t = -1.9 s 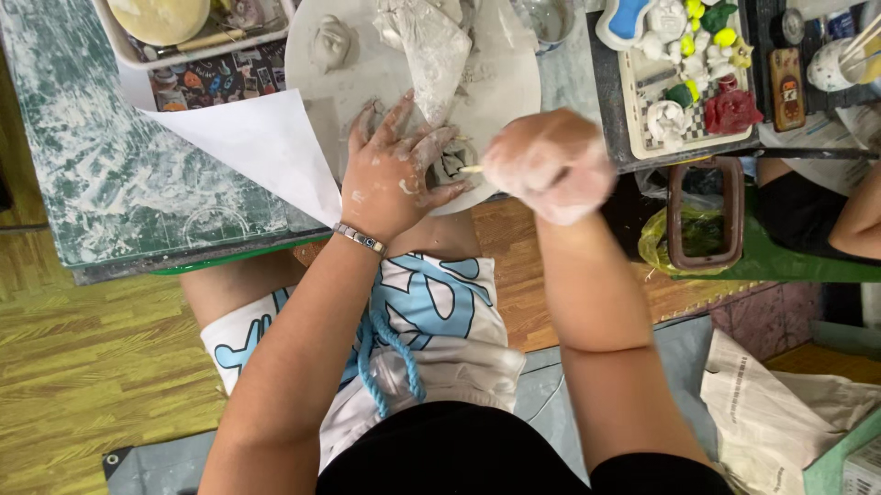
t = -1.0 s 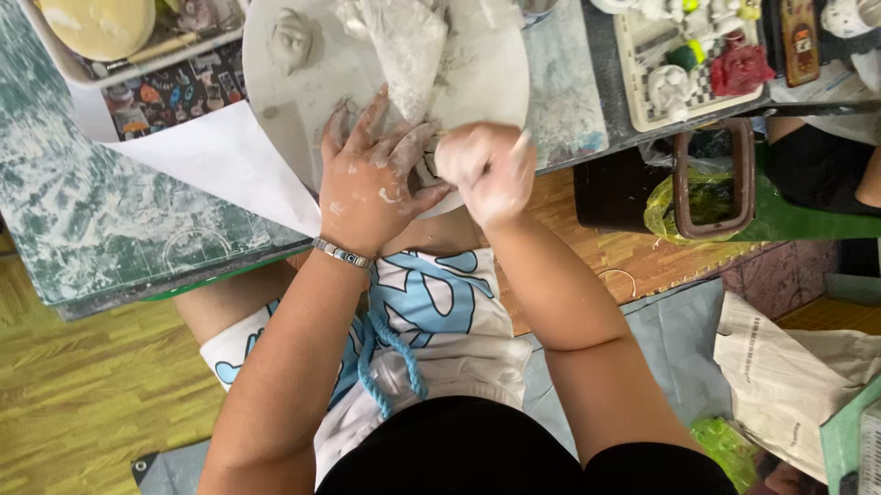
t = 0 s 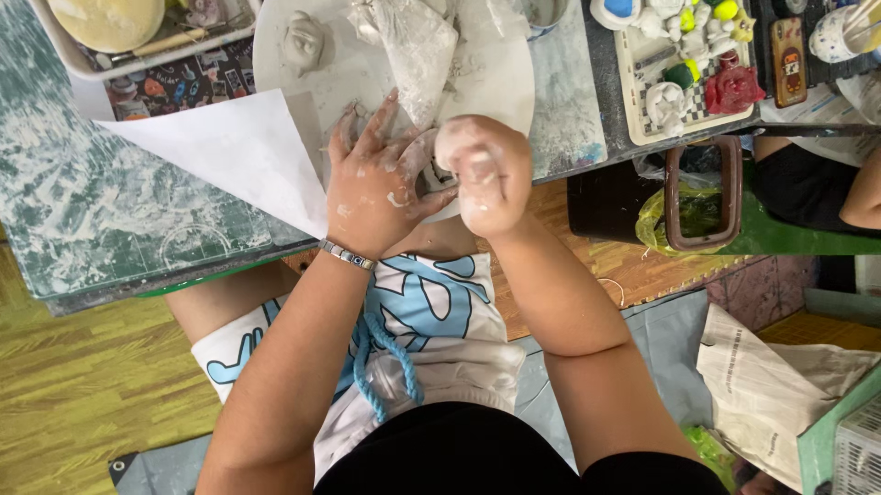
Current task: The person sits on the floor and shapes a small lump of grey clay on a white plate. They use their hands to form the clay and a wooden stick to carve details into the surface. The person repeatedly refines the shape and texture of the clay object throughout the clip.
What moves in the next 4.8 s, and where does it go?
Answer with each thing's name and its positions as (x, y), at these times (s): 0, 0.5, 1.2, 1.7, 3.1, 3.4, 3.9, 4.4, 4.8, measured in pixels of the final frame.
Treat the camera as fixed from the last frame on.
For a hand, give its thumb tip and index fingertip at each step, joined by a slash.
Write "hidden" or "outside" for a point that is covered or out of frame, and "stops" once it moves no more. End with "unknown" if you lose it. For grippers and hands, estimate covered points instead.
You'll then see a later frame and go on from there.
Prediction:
small carved grey clay lump: (436, 168) (434, 172) (442, 168) (445, 169) (377, 110) (374, 128) (445, 186) (448, 190) (449, 193)
flat wooden sculpting knife: hidden hidden (466, 147) (461, 160) (559, 207) (560, 208) (501, 185) (468, 182) (474, 168)
left hand: (450, 192)/(432, 137) (455, 191)/(439, 132) (457, 192)/(439, 130) (458, 200)/(441, 130) (338, 93)/(381, 80) (363, 138)/(395, 106) (461, 215)/(440, 151) stops
right hand: (476, 161)/(450, 166) (498, 162)/(465, 174) (585, 47)/(528, 96) (602, 120)/(525, 151) (705, 174)/(637, 198) (708, 185)/(640, 199) (640, 168)/(560, 185) (548, 188)/(507, 199) (582, 67)/(529, 116)

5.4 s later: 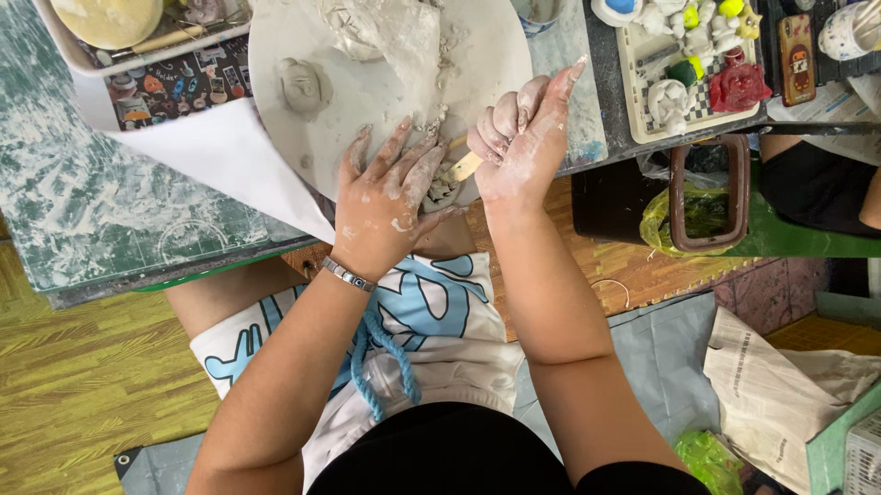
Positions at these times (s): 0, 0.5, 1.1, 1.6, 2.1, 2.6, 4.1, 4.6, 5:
flat wooden sculpting knife: (469, 164) (473, 162) (472, 186) (481, 182) (490, 178) (464, 170) (456, 181) (463, 174) (468, 172)
right hand: (586, 72)/(534, 121) (589, 72)/(540, 119) (612, 130)/(546, 165) (485, 258)/(464, 243) (632, 162)/(561, 180) (563, 53)/(513, 103) (555, 84)/(511, 141) (574, 75)/(524, 123) (571, 76)/(527, 124)

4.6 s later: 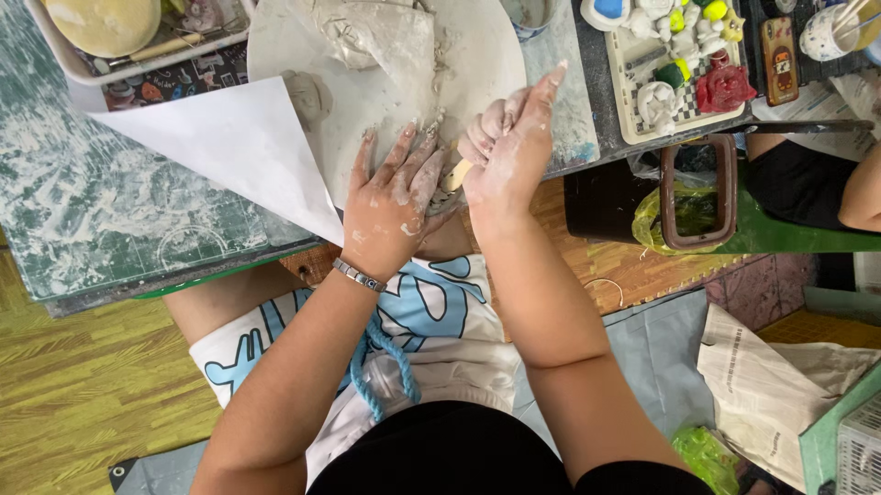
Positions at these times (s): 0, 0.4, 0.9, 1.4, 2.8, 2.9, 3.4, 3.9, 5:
flat wooden sculpting knife: (460, 172) (464, 170) (453, 173) (481, 156) (467, 207) (501, 199) (506, 140) (508, 146) (498, 145)
right hand: (565, 74)/(518, 121) (562, 75)/(520, 122) (539, 64)/(501, 122) (501, 113)/(488, 119) (487, 233)/(491, 230) (520, 202)/(519, 195) (522, 104)/(514, 114) (516, 118)/(513, 127) (513, 115)/(504, 129)

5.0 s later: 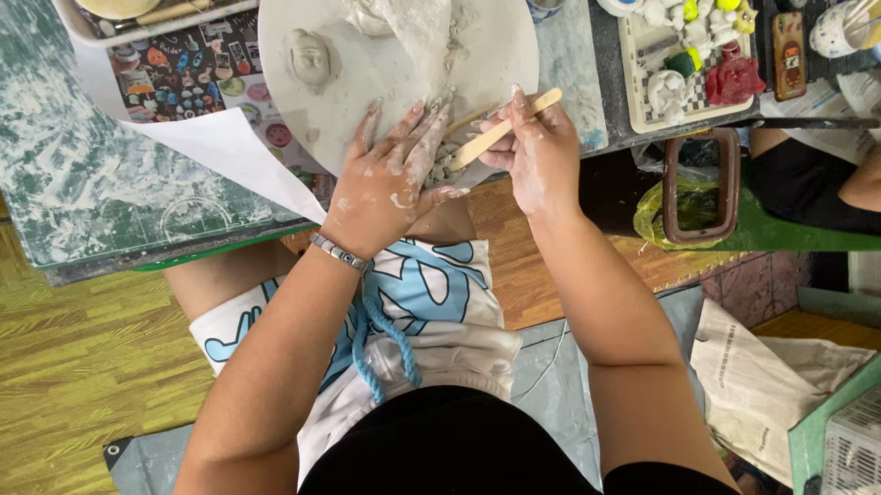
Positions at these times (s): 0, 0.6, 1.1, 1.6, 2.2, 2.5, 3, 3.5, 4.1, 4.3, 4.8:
small carved grey clay lump: (442, 169) (442, 169) (445, 170) (445, 167) (448, 168) (444, 167) (444, 169) (417, 143) (412, 145) (418, 148) (423, 146)
flat wooden sculpting knife: (502, 129) (501, 137) (502, 157) (504, 131) (484, 158) (516, 157) (542, 127) (487, 57) (472, 55) (472, 55) (501, 72)
left hand: (455, 194)/(437, 121) (454, 191)/(443, 129) (452, 193)/(446, 130) (457, 195)/(446, 132) (451, 197)/(443, 130) (451, 196)/(440, 129) (455, 211)/(439, 125) (435, 180)/(410, 104) (434, 184)/(406, 104) (435, 187)/(415, 112) (436, 185)/(418, 105)
right hand: (519, 98)/(509, 113) (518, 115)/(514, 120) (515, 151)/(508, 152) (530, 89)/(515, 109) (523, 166)/(515, 163) (542, 157)/(539, 155) (541, 124)/(544, 127) (475, 130)/(457, 109) (478, 122)/(490, 64) (459, 143)/(472, 88) (489, 128)/(516, 88)

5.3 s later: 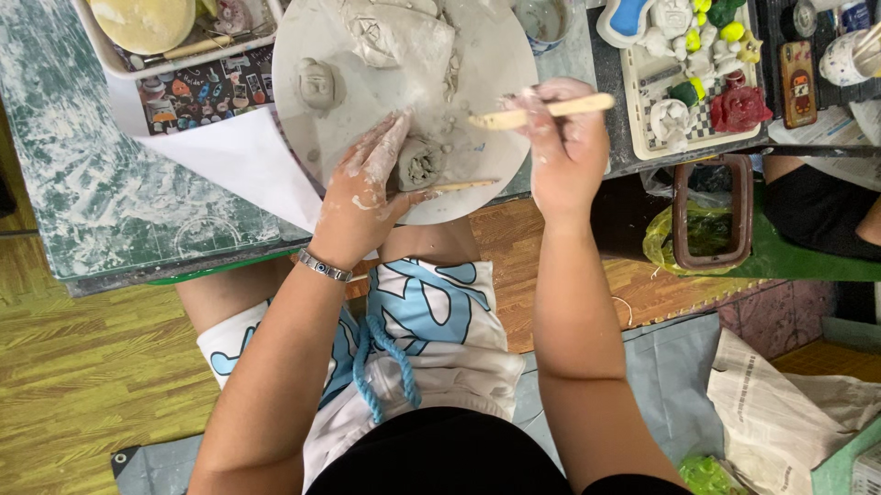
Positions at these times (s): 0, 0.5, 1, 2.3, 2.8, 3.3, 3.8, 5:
flat wooden sculpting knife: (542, 111) (464, 108) (485, 121) (485, 126) (534, 93) (508, 135) (502, 180) (438, 199)
left hand: (428, 197)/(409, 120) (429, 193)/(412, 127) (429, 193)/(410, 125) (434, 195)/(413, 129) (438, 188)/(414, 129) (440, 149)/(427, 108) (432, 191)/(422, 126) (431, 195)/(432, 139)
right hand: (524, 104)/(535, 91) (454, 104)/(452, 85) (499, 94)/(494, 85) (491, 108)/(494, 103) (529, 88)/(541, 74) (494, 128)/(502, 117) (487, 169)/(491, 159) (452, 215)/(449, 211)

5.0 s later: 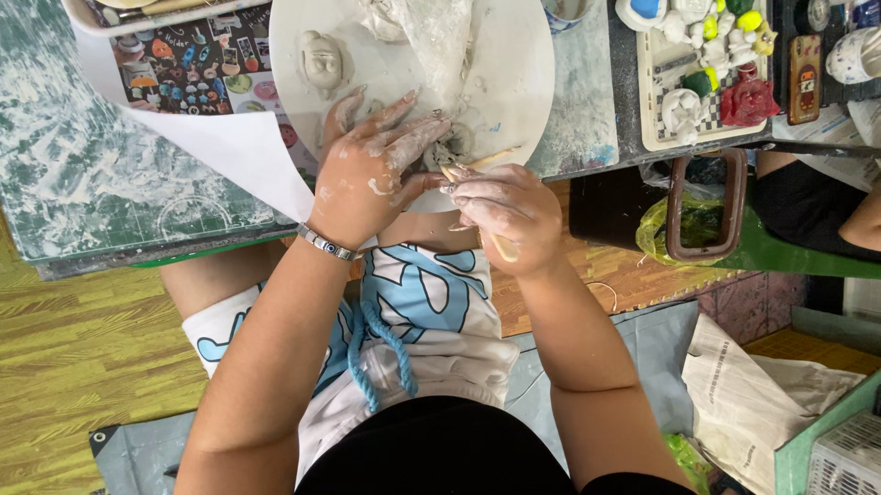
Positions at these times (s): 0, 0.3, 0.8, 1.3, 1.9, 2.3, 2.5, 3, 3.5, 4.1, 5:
small carved grey clay lump: (450, 146) (449, 151) (454, 150) (451, 149) (446, 148) (445, 150) (447, 150) (448, 150) (451, 152) (455, 151) (388, 186)
flat wooden sculpting knife: (472, 202) (471, 212) (457, 235) (457, 234) (451, 236) (452, 236) (451, 238) (511, 132) (513, 149) (584, 110) (452, 131)
left hand: (441, 184)/(446, 124) (432, 183)/(448, 127) (436, 183)/(445, 121) (436, 182)/(440, 119) (433, 182)/(438, 121) (432, 182)/(438, 120) (435, 183)/(438, 120) (443, 184)/(439, 120) (448, 184)/(442, 117) (454, 185)/(444, 120) (375, 226)/(364, 115)
right hand: (464, 208)/(463, 205) (448, 206)/(450, 203) (431, 218)/(446, 230) (438, 226)/(448, 235) (434, 239)/(447, 240) (436, 241)/(449, 242) (433, 240)/(444, 242) (482, 172)/(498, 160) (536, 178)/(539, 171) (605, 95)/(600, 87) (423, 214)/(436, 116)

